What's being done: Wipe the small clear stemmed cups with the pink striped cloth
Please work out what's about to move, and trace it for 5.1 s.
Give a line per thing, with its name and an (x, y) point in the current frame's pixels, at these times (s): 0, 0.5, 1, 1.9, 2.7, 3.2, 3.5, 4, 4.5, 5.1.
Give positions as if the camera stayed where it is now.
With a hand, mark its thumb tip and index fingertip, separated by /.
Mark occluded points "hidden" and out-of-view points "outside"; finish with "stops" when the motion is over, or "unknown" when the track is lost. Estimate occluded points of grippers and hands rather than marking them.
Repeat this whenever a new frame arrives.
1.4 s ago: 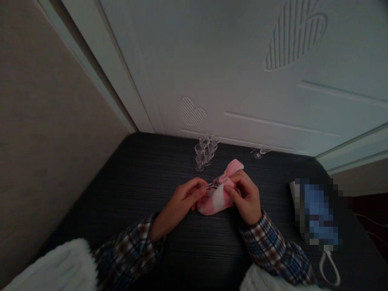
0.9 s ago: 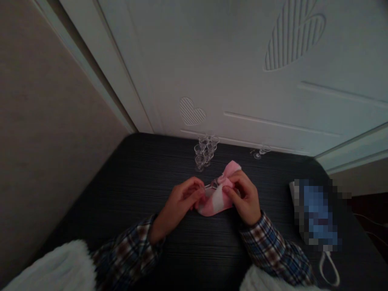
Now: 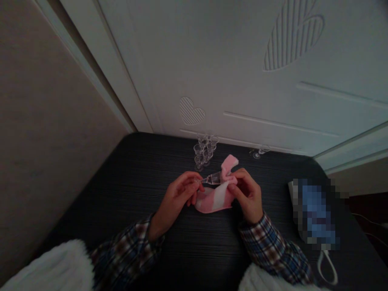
small clear stemmed cup: (210, 179) (209, 180) (212, 184) (210, 185) (208, 187) stops
left hand: (199, 183)/(202, 180) (199, 185)/(201, 178) (203, 190)/(204, 180) (207, 197)/(207, 187) (204, 189)/(204, 185) (206, 193)/(205, 179) (206, 193)/(207, 173) (206, 193)/(210, 184) (204, 194)/(212, 184) (204, 192)/(207, 181)
right hand: (230, 185)/(228, 180) (228, 185)/(227, 184) (232, 178)/(223, 173) (225, 187)/(221, 173) (220, 191)/(218, 180) (222, 189)/(219, 180) (223, 189)/(220, 180) (231, 184)/(219, 182) (223, 183)/(218, 179) (215, 194)/(210, 183)

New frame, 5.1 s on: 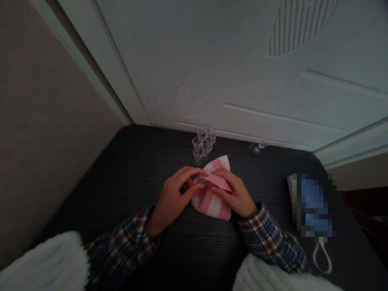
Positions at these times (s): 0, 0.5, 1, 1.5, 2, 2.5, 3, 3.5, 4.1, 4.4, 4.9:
small clear stemmed cup: (203, 179) (205, 180) (208, 181) (209, 182) (208, 178) (208, 177) (207, 179) (208, 180) (208, 173) (208, 168) (207, 167)
pink and white striped cloth: (214, 189) (215, 188) (217, 193) (221, 194) (220, 195) (219, 196) (216, 198) (217, 199) (222, 184) (228, 181) (223, 190)
left hand: (202, 185)/(205, 174) (203, 186)/(206, 177) (205, 188)/(206, 178) (204, 189)/(206, 180) (205, 188)/(202, 179) (205, 185)/(206, 180) (198, 175)/(202, 182) (205, 186)/(207, 180) (205, 184)/(208, 182) (202, 181)/(205, 178) (202, 179)/(204, 180)
right hand: (214, 188)/(209, 176) (222, 175)/(215, 175) (222, 175)/(217, 180) (231, 171)/(228, 180) (229, 173)/(225, 183) (228, 173)/(223, 182) (222, 178)/(219, 184) (223, 178)/(220, 182) (246, 170)/(236, 167) (247, 164)/(242, 163) (238, 170)/(237, 169)

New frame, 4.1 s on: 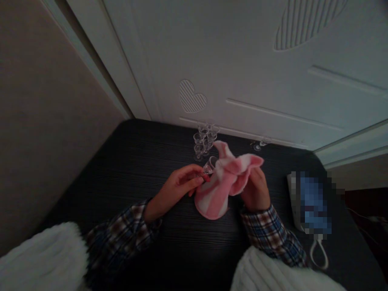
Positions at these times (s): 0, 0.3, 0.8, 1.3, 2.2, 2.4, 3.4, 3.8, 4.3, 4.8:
small clear stemmed cup: (209, 168) (209, 164) (208, 162) (208, 172) (210, 176) (211, 174) (205, 174) (202, 179) (199, 180) (208, 179)
pink and white striped cloth: (223, 179) (228, 177) (224, 186) (220, 191) (218, 189) (218, 188) (217, 182) (213, 186) (213, 189) (213, 193)
left hand: (205, 179)/(208, 178) (203, 176)/(206, 173) (203, 175)/(205, 175) (207, 186)/(206, 179) (208, 190)/(206, 182) (207, 190)/(206, 181) (204, 184)/(199, 173) (207, 189)/(206, 176) (205, 188)/(204, 180) (206, 187)/(207, 177)
right hand: (247, 166)/(238, 163) (248, 161)/(243, 160) (239, 166)/(238, 165) (229, 171)/(230, 167) (229, 172)/(229, 168) (230, 171)/(229, 168) (235, 168)/(234, 165) (217, 179)/(213, 172) (218, 178)/(213, 167) (223, 174)/(220, 172)

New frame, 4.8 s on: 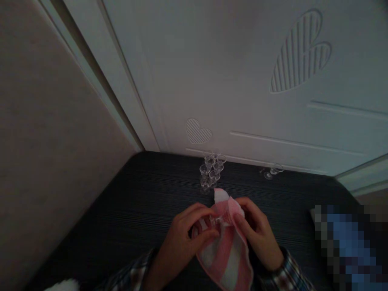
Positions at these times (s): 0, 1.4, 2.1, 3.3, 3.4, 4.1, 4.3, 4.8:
small clear stemmed cup: (218, 221) (225, 228) (225, 226) (217, 213) (215, 215) (219, 217) (218, 214) (224, 217)
pink and white striped cloth: (226, 241) (227, 246) (229, 248) (228, 249) (227, 245) (228, 248) (222, 248) (219, 247)
left hand: (217, 232)/(218, 218) (219, 234)/(219, 235) (218, 240)/(221, 233) (212, 225)/(211, 213) (208, 222)/(211, 212) (216, 234)/(211, 221) (215, 230)/(210, 217) (217, 237)/(212, 225)
right hand: (235, 214)/(231, 211) (238, 215)/(236, 230) (240, 212)/(236, 226) (243, 220)/(235, 217) (236, 227)/(230, 218) (241, 214)/(230, 212) (243, 215)/(231, 210) (232, 221)/(229, 216)

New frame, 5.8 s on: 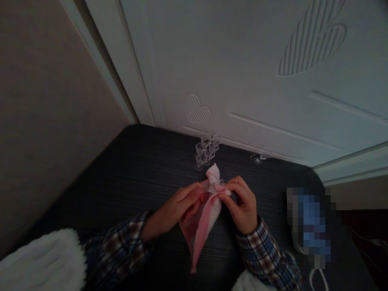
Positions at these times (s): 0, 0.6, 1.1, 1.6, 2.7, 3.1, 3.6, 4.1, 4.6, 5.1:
left hand: (202, 190)/(201, 205) (207, 197)/(203, 199) (203, 188)/(204, 199) (204, 193)/(201, 199) (200, 195)/(206, 188) (204, 199)/(204, 185) (204, 194)/(204, 198) (201, 188)/(203, 195) (205, 196)/(209, 181) (203, 198)/(206, 188)
right hand: (220, 195)/(218, 191) (222, 192)/(219, 189) (221, 194)/(220, 191) (222, 196)/(220, 192) (226, 190)/(224, 183) (224, 191)/(223, 187) (224, 197)/(221, 191) (219, 197)/(217, 192) (224, 192)/(222, 190) (224, 192)/(222, 188)

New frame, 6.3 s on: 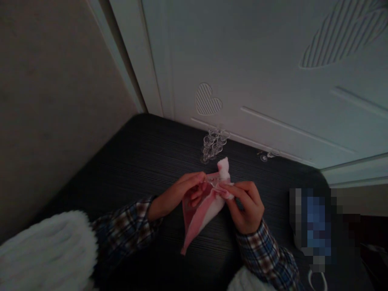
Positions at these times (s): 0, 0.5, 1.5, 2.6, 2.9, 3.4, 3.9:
small clear stemmed cup: (215, 182) (216, 177) (219, 199) (220, 199) (217, 191) (209, 185) (209, 190)
pink and white striped cloth: (205, 204) (219, 195) (222, 213) (232, 210) (227, 207) (221, 206) (224, 202)
left hand: (205, 175)/(205, 190) (209, 184)/(206, 185) (217, 217)/(217, 203) (220, 210)/(219, 195) (216, 201)/(218, 186) (213, 197)/(212, 185) (216, 203)/(214, 192)
right hand: (229, 194)/(224, 186) (240, 188)/(243, 180) (237, 188)/(221, 194) (243, 202)/(228, 192) (226, 201)/(224, 188) (224, 191)/(217, 176) (235, 194)/(234, 184)

